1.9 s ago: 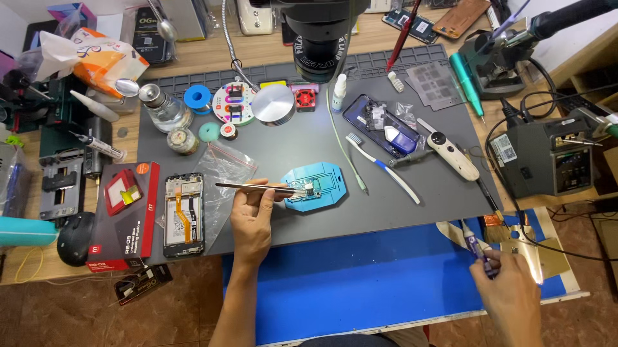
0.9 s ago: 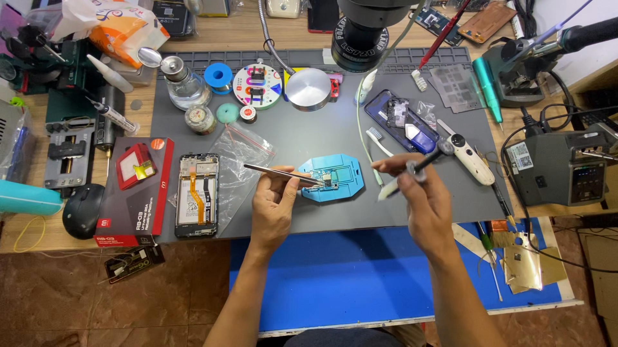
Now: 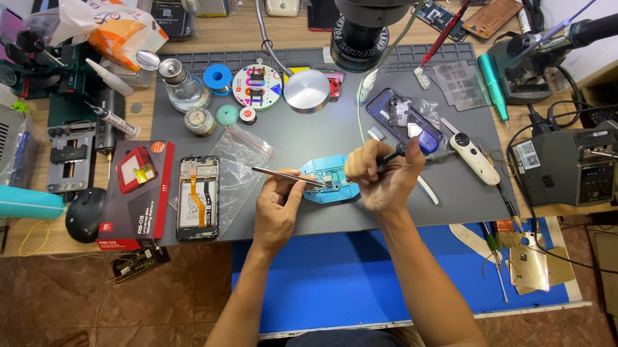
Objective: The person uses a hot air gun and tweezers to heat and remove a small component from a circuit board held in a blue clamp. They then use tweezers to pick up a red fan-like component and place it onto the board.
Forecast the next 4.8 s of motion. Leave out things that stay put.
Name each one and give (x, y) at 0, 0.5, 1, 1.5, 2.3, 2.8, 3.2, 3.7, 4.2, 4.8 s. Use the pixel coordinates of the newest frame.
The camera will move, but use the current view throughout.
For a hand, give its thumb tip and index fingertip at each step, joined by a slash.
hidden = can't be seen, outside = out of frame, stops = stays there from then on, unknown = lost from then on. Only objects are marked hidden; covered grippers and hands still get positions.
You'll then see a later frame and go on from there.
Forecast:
flux syringe with black plunger: (379, 163) (380, 165) (381, 164) (382, 163) (387, 163) (346, 263) (351, 252) stops
right hand: (419, 137)/(376, 173) (408, 139)/(381, 175) (408, 141)/(381, 175) (407, 139)/(381, 175) (421, 135)/(388, 172) (331, 266)/(335, 268) (349, 253)/(347, 245) (436, 143)/(441, 130) (423, 142)/(430, 122) (477, 140)/(483, 127)

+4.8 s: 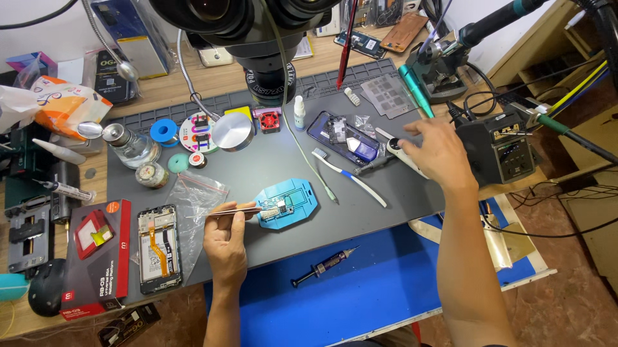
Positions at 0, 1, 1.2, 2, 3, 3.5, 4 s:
metal tweezers: (235, 211) (238, 212) (236, 212) (236, 213) (221, 214) (217, 214) (229, 214)
small gray screwdriver: (375, 165) (390, 182) (399, 176) stops
white handheld rotary tool: (408, 157) (408, 157) (416, 162) (419, 145) (414, 147) stops
blue clamp with circuit board: (286, 203) (286, 203) (286, 203) (286, 203) (283, 206) (279, 218) (293, 210)
left hand: (240, 214)/(237, 206) (240, 215)/(238, 206) (240, 216)/(238, 207) (238, 216)/(236, 206) (232, 215)/(227, 206) (224, 216)/(220, 207) (229, 216)/(226, 207)
right hand: (402, 143)/(407, 131) (406, 172)/(392, 177) (420, 176)/(424, 160) (421, 160)/(427, 151) (300, 233)/(282, 188) (278, 249)/(285, 202) (279, 239)/(306, 195)

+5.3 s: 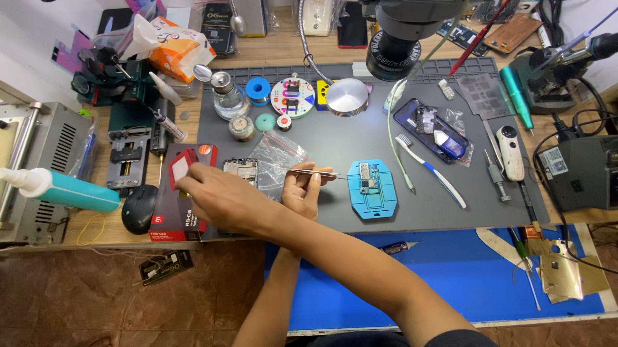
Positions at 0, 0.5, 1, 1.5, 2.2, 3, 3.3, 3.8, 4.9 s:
piece of yellow tape: (183, 190) (417, 213) (419, 201) (416, 203) (420, 205) (367, 178) stops
right hand: (195, 197)/(185, 190) (422, 210)/(423, 201) (424, 209)/(428, 194) (416, 211)/(419, 201) (412, 212)/(415, 200) (370, 179)/(365, 175) (368, 182)/(365, 172) (369, 184)/(365, 172) (585, 55)/outside

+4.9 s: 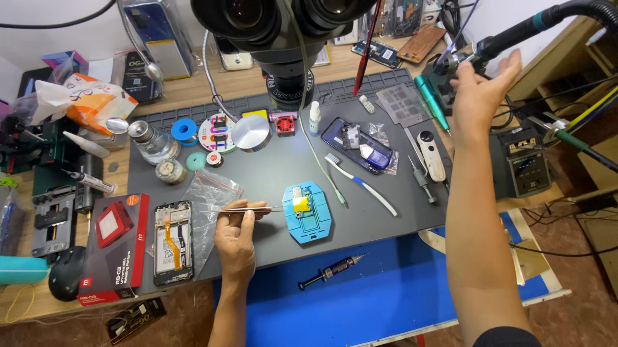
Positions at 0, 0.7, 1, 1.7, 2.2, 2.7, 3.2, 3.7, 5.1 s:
metal tweezers: (247, 209) (243, 212) (244, 210) (254, 218) (253, 215) (248, 211) (243, 209) (247, 215) (248, 195)
flux syringe with black plunger: (331, 271) (331, 271) (331, 271) (331, 271) (331, 271) (331, 271) (331, 271) (331, 271) (313, 282)
black and teal hot air gun: (512, 37) (521, 87) (429, 185) (359, 178) (349, 171) (355, 172) (352, 174) (355, 178) (364, 175)
left hand: (249, 212)/(248, 203) (250, 216)/(249, 206) (249, 214)/(249, 205) (257, 221)/(255, 211) (256, 218)/(255, 208) (255, 214)/(254, 205) (257, 213)/(252, 202) (259, 219)/(255, 209) (300, 294)/(297, 287)
right hand: (469, 63)/(518, 51) (555, 95)/(541, 114) (432, 161)/(453, 160) (330, 169)/(345, 165) (322, 164)/(336, 157) (331, 163)/(344, 153) (328, 164)/(342, 154) (331, 168)/(345, 157) (340, 168)/(357, 158)

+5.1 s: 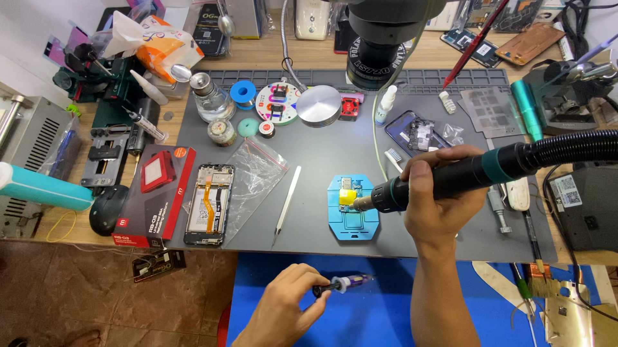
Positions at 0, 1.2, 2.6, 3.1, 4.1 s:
flux syringe with black plunger: (345, 282) (289, 200) (302, 196) stops
black and teal hot air gun: (451, 179) (436, 178) stops
left hand: (329, 293)/(328, 285) (236, 177)/(285, 201) (258, 171)/(296, 193) stops
right hand: (420, 164)/(445, 156) (407, 158)/(428, 151) stops

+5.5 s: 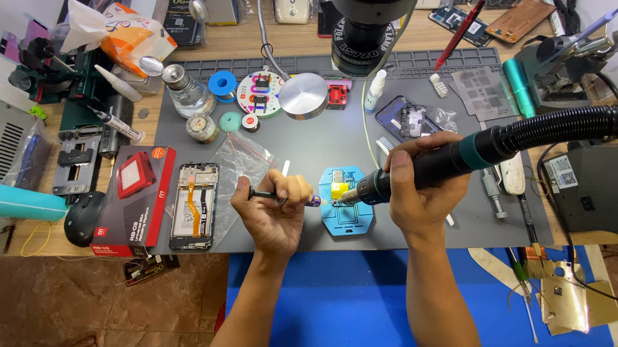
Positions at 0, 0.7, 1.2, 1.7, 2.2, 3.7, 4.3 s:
metal tweezers: (286, 169) (286, 169) (286, 169) (286, 169) (286, 169) (282, 180) (278, 182)
flux syringe with black plunger: (288, 198) (291, 197) (287, 206) (349, 286) (353, 297) (347, 312) (347, 312)
black and teal hot air gun: (431, 168) (430, 168) (427, 168) (418, 169) (418, 171) (413, 177) (404, 180)
left hand: (240, 175)/(278, 196) (245, 174)/(282, 196) (237, 183)/(276, 207) (357, 293)/(364, 287) (360, 311)/(356, 286) (281, 181)/(277, 170) (285, 184)/(271, 173)
right hand: (399, 151)/(420, 139) (399, 151)/(420, 141) (398, 150)/(418, 140) (387, 157)/(409, 145) (387, 158)/(408, 147) (383, 158)/(401, 148) (373, 161)/(391, 155)

